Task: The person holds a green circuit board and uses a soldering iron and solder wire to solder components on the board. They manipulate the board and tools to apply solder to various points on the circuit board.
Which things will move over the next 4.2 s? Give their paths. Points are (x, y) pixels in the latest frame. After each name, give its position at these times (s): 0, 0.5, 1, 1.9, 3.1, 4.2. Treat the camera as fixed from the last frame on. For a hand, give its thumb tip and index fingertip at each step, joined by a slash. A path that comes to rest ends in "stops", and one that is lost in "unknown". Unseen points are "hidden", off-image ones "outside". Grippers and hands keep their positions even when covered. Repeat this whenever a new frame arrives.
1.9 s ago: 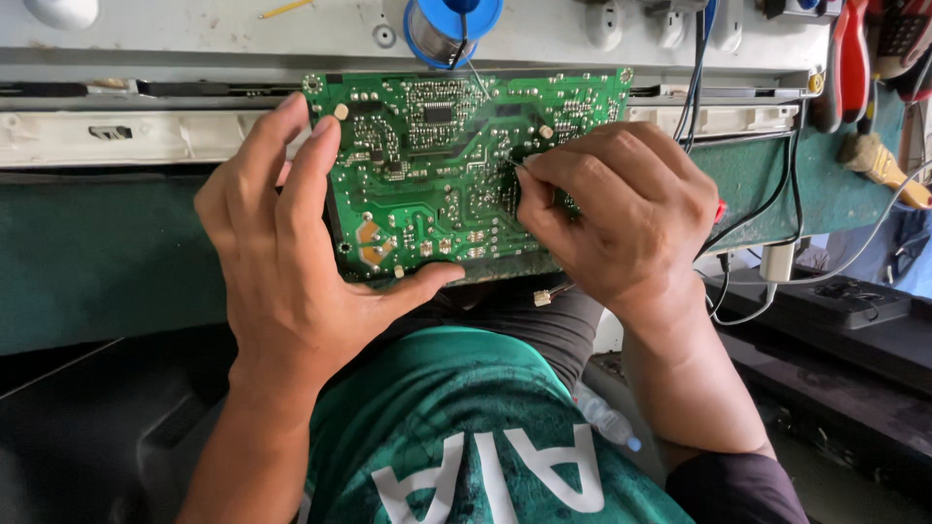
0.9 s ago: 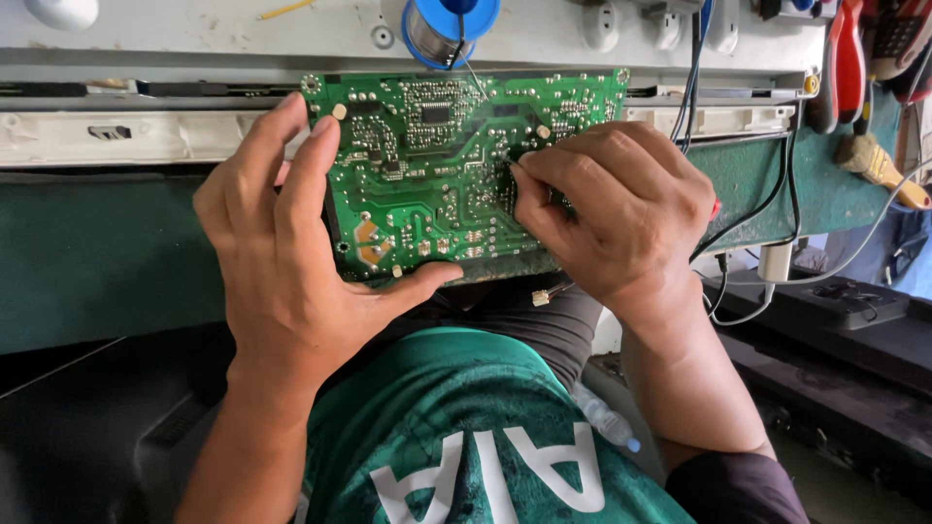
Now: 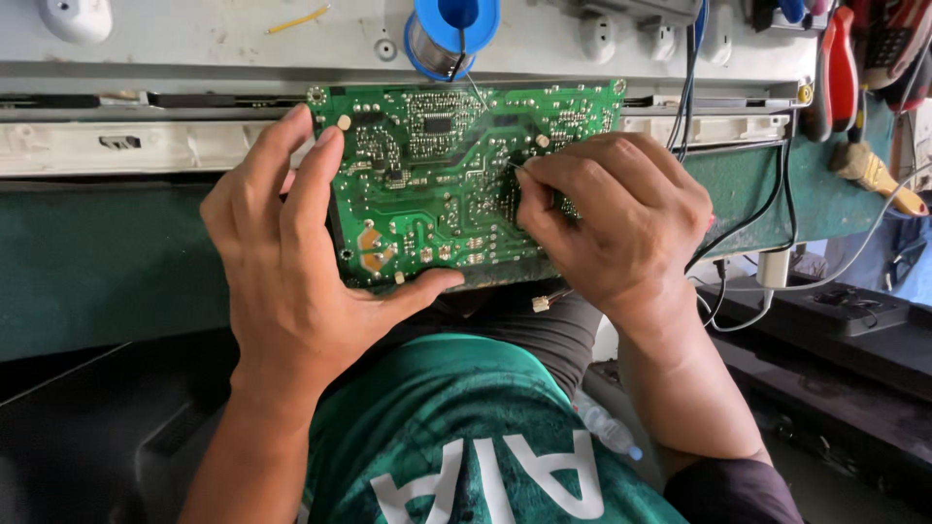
right hand: (540, 157)/(538, 187) (563, 172)/(563, 187) (531, 192)/(538, 204) (538, 179)/(539, 198) stops

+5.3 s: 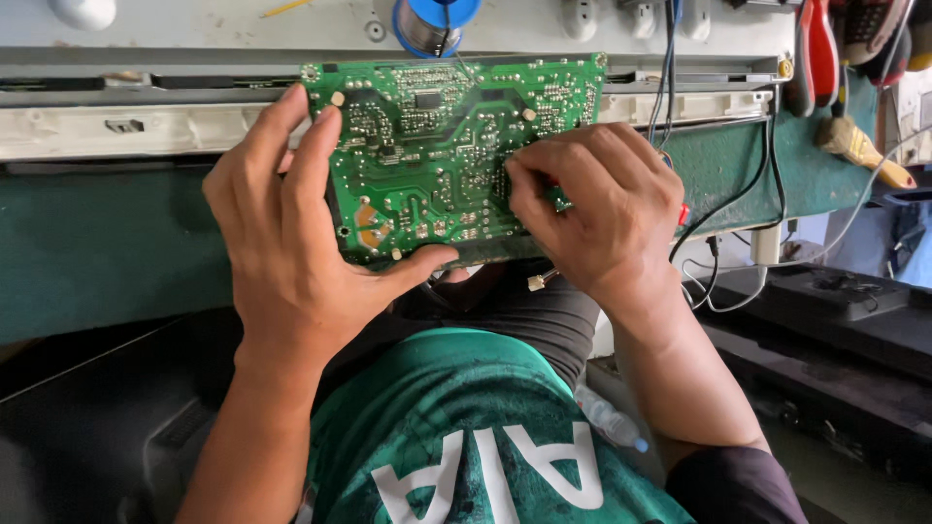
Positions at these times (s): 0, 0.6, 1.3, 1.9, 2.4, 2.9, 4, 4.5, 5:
green circuit board: (453, 160) (454, 161) (452, 162) (452, 162) (454, 163) (452, 163) (453, 163) (464, 165) (485, 178)
red utility knife: (683, 215) (684, 211) (681, 216) (682, 215) (682, 216) (683, 214) (684, 217) (660, 152) outside
left hand: (466, 250)/(338, 133) (464, 244)/(339, 132) (467, 252)/(335, 135) (463, 247)/(336, 135) (466, 247)/(338, 132) (466, 247)/(332, 132) (463, 247)/(335, 133) (460, 253)/(349, 135) (458, 267)/(347, 147)
right hand: (520, 157)/(528, 171) (515, 157)/(522, 177) (521, 157)/(529, 171) (522, 155)/(524, 175) (522, 159)/(528, 179) (520, 158)/(528, 176) (525, 153)/(531, 173) (605, 132)/(612, 145) outside

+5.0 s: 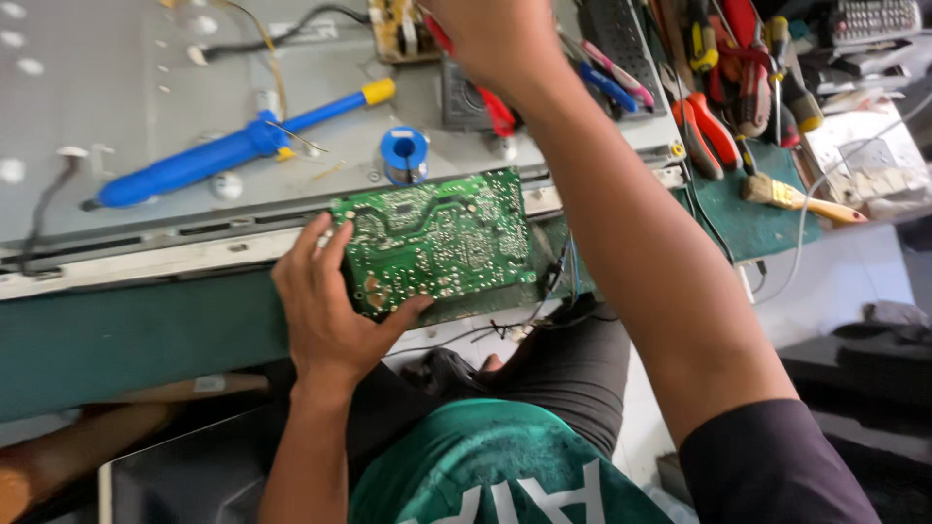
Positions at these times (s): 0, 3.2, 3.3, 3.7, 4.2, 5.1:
red utility knife: (481, 90) (353, 121) stops
blue spool of solder wire: (405, 156) (437, 273) (462, 301) (470, 341) (483, 354) (327, 312)
orange-handled soldering iron: hidden (784, 260) (645, 262) (557, 281) (553, 287) (666, 289)
left hand: (426, 305)/(349, 236) (419, 286)/(420, 260) (447, 310)/(450, 290) (467, 349)/(470, 325) (473, 358)/(485, 335) (358, 319)/(319, 320)
right hand: (483, 33)/(447, 17) (790, 258)/(798, 244) (597, 371)/(642, 275) (513, 356)/(545, 356) (518, 366)/(551, 355) (687, 314)/(656, 321)

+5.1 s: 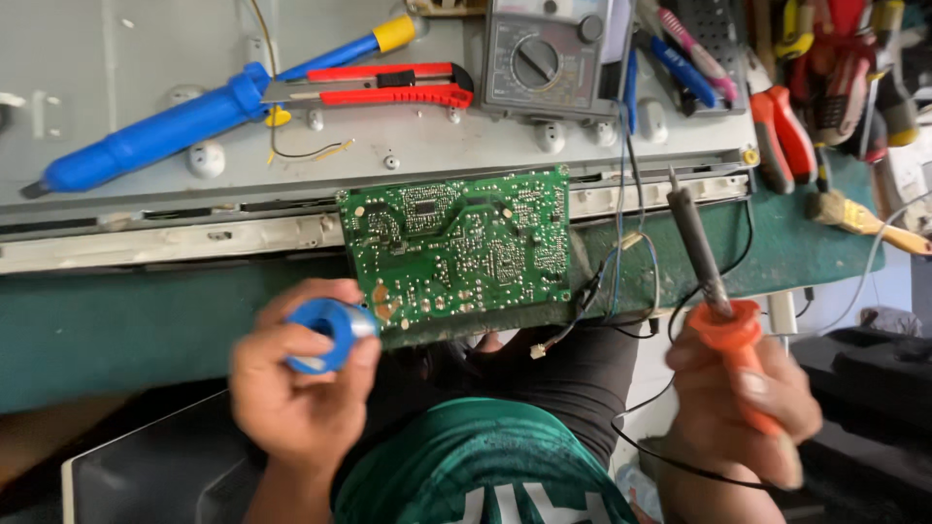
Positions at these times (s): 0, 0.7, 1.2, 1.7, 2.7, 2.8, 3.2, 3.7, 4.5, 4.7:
blue spool of solder wire: (329, 335) (309, 328) (463, 395) (390, 222) (406, 252) (407, 252) (409, 251) (408, 253) (416, 256) (416, 257)
orange-handled soldering iron: (727, 329) (684, 332) (587, 360) (696, 317) (581, 307) stops
left hand: (368, 353)/(320, 353) (345, 334)/(300, 334) (517, 415)/(467, 395) (445, 235)/(429, 211) (433, 219)/(433, 236) (433, 219)/(435, 236) (435, 218)/(435, 235) (434, 219)/(437, 236) (442, 222)/(441, 239) (442, 220)/(441, 238)
right hand: (752, 364)/(706, 361) (690, 371)/(682, 343) (582, 424)/(566, 408) (723, 378)/(727, 326) (594, 334)/(604, 321) stops

